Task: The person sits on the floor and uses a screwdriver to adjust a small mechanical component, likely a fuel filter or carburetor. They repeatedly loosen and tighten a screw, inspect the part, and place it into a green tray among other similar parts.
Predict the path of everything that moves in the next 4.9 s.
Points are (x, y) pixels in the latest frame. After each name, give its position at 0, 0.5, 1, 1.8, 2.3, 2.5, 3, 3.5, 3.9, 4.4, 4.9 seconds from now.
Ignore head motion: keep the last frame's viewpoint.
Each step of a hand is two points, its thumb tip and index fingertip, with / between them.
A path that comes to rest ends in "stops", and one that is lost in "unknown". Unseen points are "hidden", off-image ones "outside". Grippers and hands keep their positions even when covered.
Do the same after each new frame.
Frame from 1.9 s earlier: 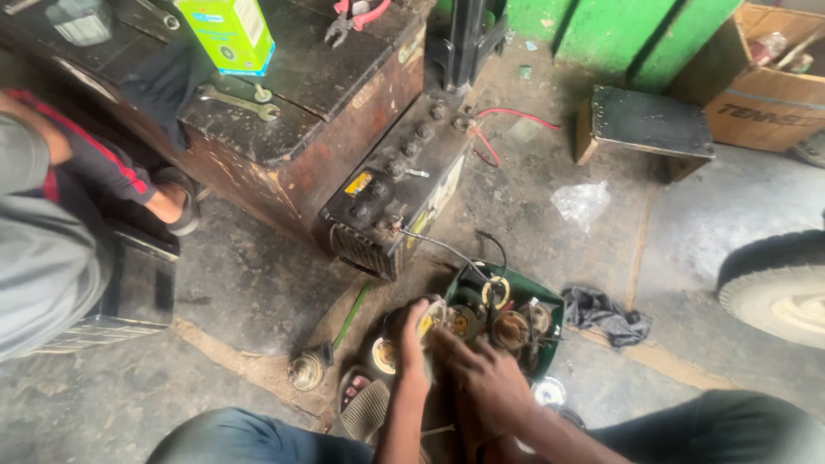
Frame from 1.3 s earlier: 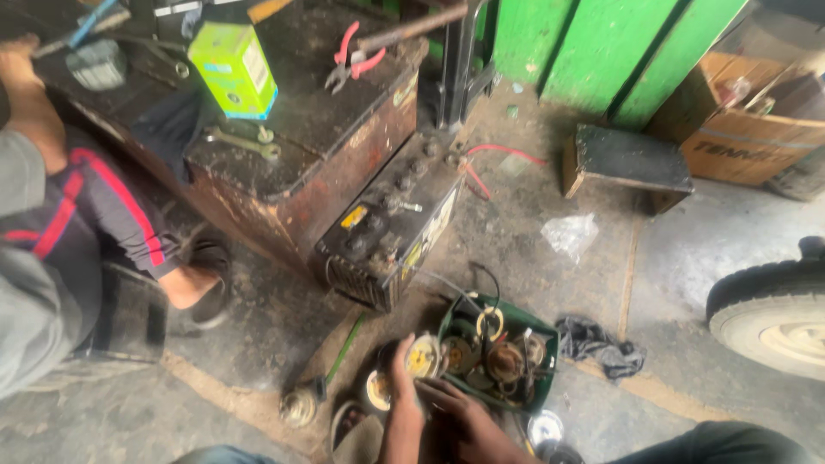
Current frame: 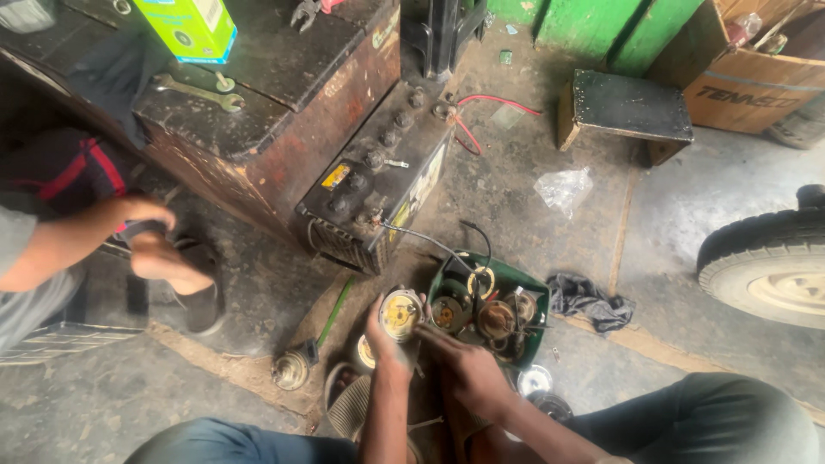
round metal housing with yellow insert: (401, 314) (420, 318) (438, 323) (453, 331) (441, 339) stops
reddish-brown sandpaper piece: (429, 335) (437, 316) (452, 305) (463, 309) (449, 320) (448, 331) (454, 329) (450, 328) (426, 339) stops
left hand: (378, 297)/(403, 289) (396, 299)/(426, 285) (413, 299)/(442, 289) (434, 302)/(459, 293) (424, 308)/(450, 302) (425, 309)/(454, 304) (428, 304)/(454, 298) (426, 302)/(451, 298) (425, 299)/(451, 305) (424, 307)/(450, 304) (425, 307)/(454, 309)
right hand: (447, 370)/(417, 328) (468, 353)/(425, 306) (461, 364)/(449, 301) (466, 374)/(455, 308) (466, 368)/(439, 329) (464, 373)/(456, 353) (456, 371)/(455, 347) (462, 372)/(436, 323) (468, 374)/(445, 341) (450, 371)/(429, 328) (461, 381)/(433, 332)

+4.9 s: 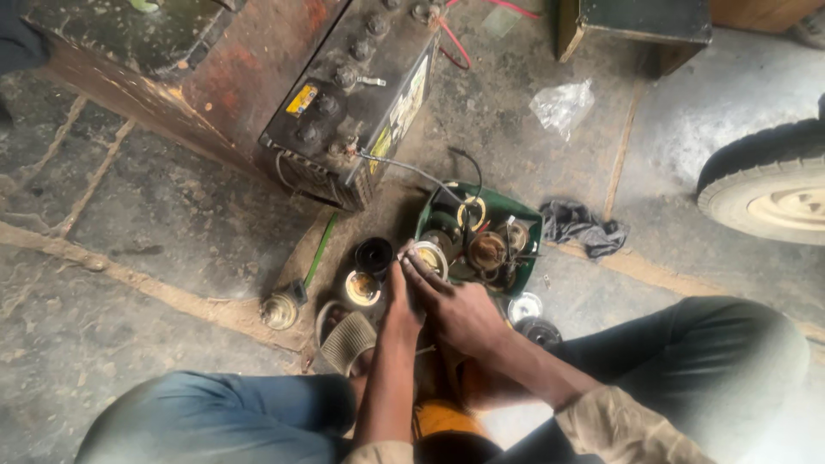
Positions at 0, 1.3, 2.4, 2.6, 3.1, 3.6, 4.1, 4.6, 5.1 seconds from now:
round metal housing with yellow insert: (427, 262) (409, 252) (419, 265) (428, 269) (419, 273) (431, 278) (421, 276) (411, 269) (412, 266)
reddish-brown sandpaper piece: (412, 266) (448, 240) (443, 272) (448, 276) (464, 270) (461, 296) (477, 266) (466, 251) (484, 257)
left hand: (409, 231)/(440, 232) (382, 244)/(411, 237) (386, 236)/(404, 216) (391, 241)/(425, 220) (396, 245)/(408, 240) (411, 251)/(418, 248) (403, 248)/(411, 244) (396, 239)/(403, 231) (403, 239)/(408, 231)
right hand: (448, 303)/(417, 256) (452, 275)/(450, 246) (452, 301)/(450, 269) (453, 294)/(448, 271) (463, 300)/(448, 290) (473, 315)/(455, 307) (478, 295)/(465, 279) (479, 268)/(464, 260) (485, 268)/(471, 244)

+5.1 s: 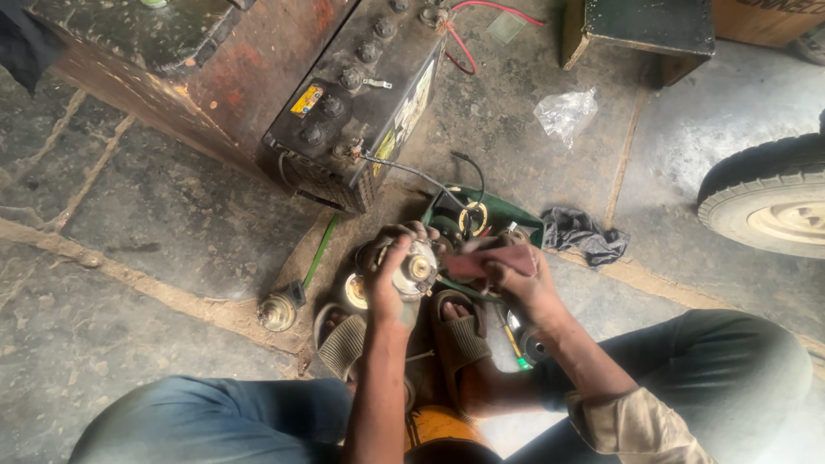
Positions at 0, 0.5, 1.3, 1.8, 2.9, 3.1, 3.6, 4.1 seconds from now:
round metal housing with yellow insert: (415, 269) (449, 262) (442, 260) (417, 260) (416, 268) (420, 268) (416, 264) (425, 267)
reddish-brown sandpaper piece: (490, 262) (503, 243) (489, 247) (461, 252) (470, 260) (474, 260) (456, 274) (467, 256)
left hand: (406, 241)/(411, 233) (485, 261)/(475, 237) (472, 259)/(469, 251) (396, 234)/(407, 216) (398, 247)/(405, 229) (407, 247)/(408, 230) (400, 242)/(398, 228) (414, 243)/(414, 228)
right hand: (491, 274)/(476, 249) (511, 244)/(501, 228) (494, 261)/(495, 237) (459, 297)/(441, 287) (461, 300)/(460, 284) (451, 303)/(453, 292) (447, 310)/(437, 302) (462, 294)/(459, 280)

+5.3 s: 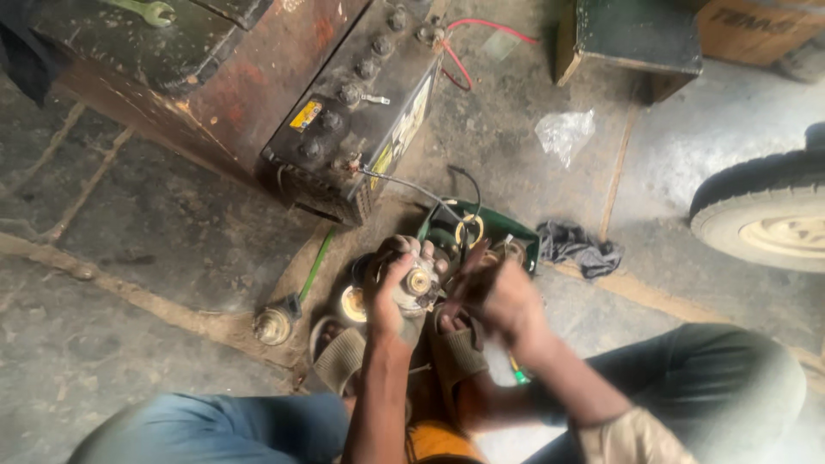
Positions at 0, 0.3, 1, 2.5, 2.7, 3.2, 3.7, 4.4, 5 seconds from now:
round metal housing with yellow insert: (416, 284) (426, 287) (428, 275) (418, 285) (420, 286) (416, 283) (408, 280) (400, 270) (396, 311)
reddish-brown sandpaper piece: (469, 272) (462, 281) (469, 277) (460, 284) (464, 267) (463, 258) (477, 252) (467, 258) hidden
left hand: (409, 257)/(406, 248) (413, 260)/(418, 244) (402, 243)/(425, 244) (400, 248)/(419, 251) (404, 247)/(423, 252) (399, 247)/(416, 251) (393, 244)/(413, 251) (374, 241)/(389, 250) (369, 276)/(387, 277)
right hand: (464, 308)/(451, 299) (469, 293)/(454, 284) (468, 291)/(468, 276) (470, 332)/(460, 325) (464, 317)/(451, 308) (468, 317)/(453, 303) (474, 301)/(461, 284) (477, 289)/(469, 275) (485, 319)/(478, 309)

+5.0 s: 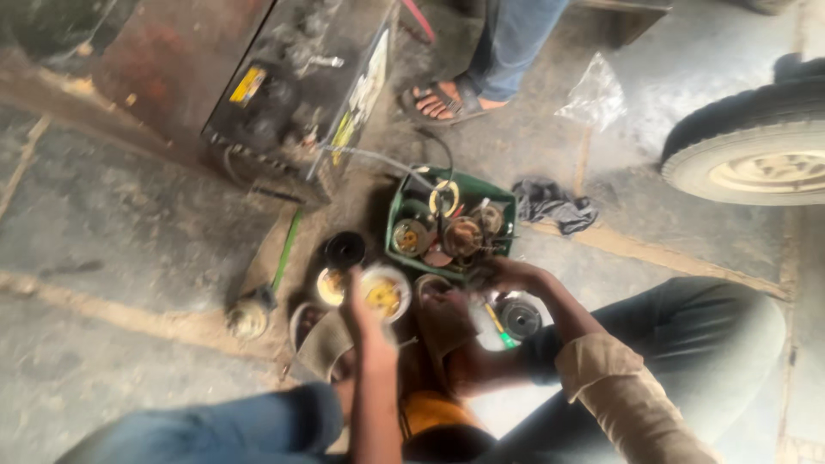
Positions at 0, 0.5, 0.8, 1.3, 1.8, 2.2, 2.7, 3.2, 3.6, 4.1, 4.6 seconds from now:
round metal housing with yellow insert: (383, 294) (375, 290) (377, 284) (383, 261) (375, 254) (381, 256) (386, 262) (387, 267) (376, 278) (358, 273) (363, 272)
left hand: (349, 260)/(369, 258) (341, 274)/(354, 267) (342, 269)/(356, 263) (349, 259)/(351, 256) (390, 257)/(370, 252) (390, 259)/(373, 255) (365, 254)/(375, 246) (378, 258)/(375, 252) (376, 259)/(380, 253) (336, 257)/(316, 267) (342, 260)/(325, 268)
right hand: (475, 288)/(467, 278) (513, 254)/(529, 258) (528, 225)/(532, 231) (410, 251)/(405, 232) (410, 267)/(390, 240) (402, 265)/(388, 247) (412, 272)/(402, 249) (401, 275)/(401, 271) (403, 274)/(407, 278) (383, 287)/(376, 281) (400, 264)/(397, 256)

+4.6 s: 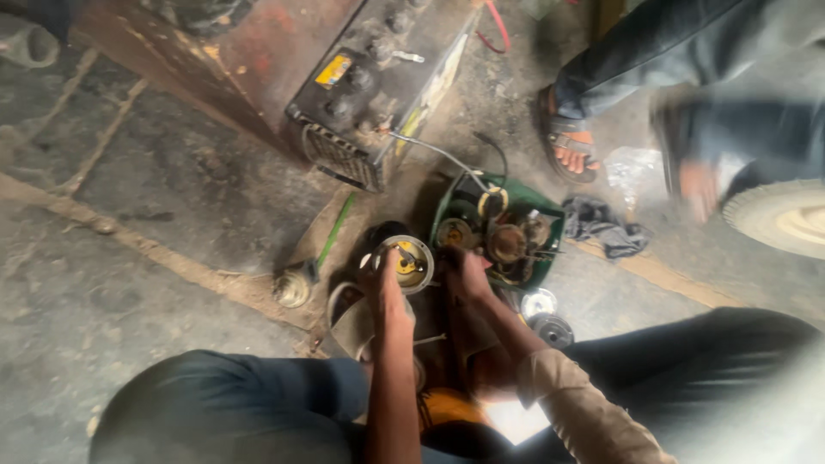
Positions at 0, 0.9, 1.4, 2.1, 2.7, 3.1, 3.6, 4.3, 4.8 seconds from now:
round metal housing with yellow insert: (406, 263) (446, 259) (446, 260) (427, 257) (426, 263) (428, 263) (424, 263) (420, 233) (407, 234)
left hand: (390, 248)/(370, 254) (433, 248)/(422, 249) (432, 245)/(436, 244) (421, 242)/(424, 242) (417, 241)/(423, 254) (419, 241)/(417, 258) (420, 245)/(424, 248) (423, 204)/(415, 210) (403, 204)/(406, 208)
right hand: (440, 262)/(437, 254) (493, 231)/(489, 228) (464, 284)/(463, 246) (456, 275)/(448, 253) (451, 267)/(439, 251) (455, 267)/(436, 249) (445, 263)/(434, 250) (427, 218)/(425, 202) (452, 119)/(435, 111)

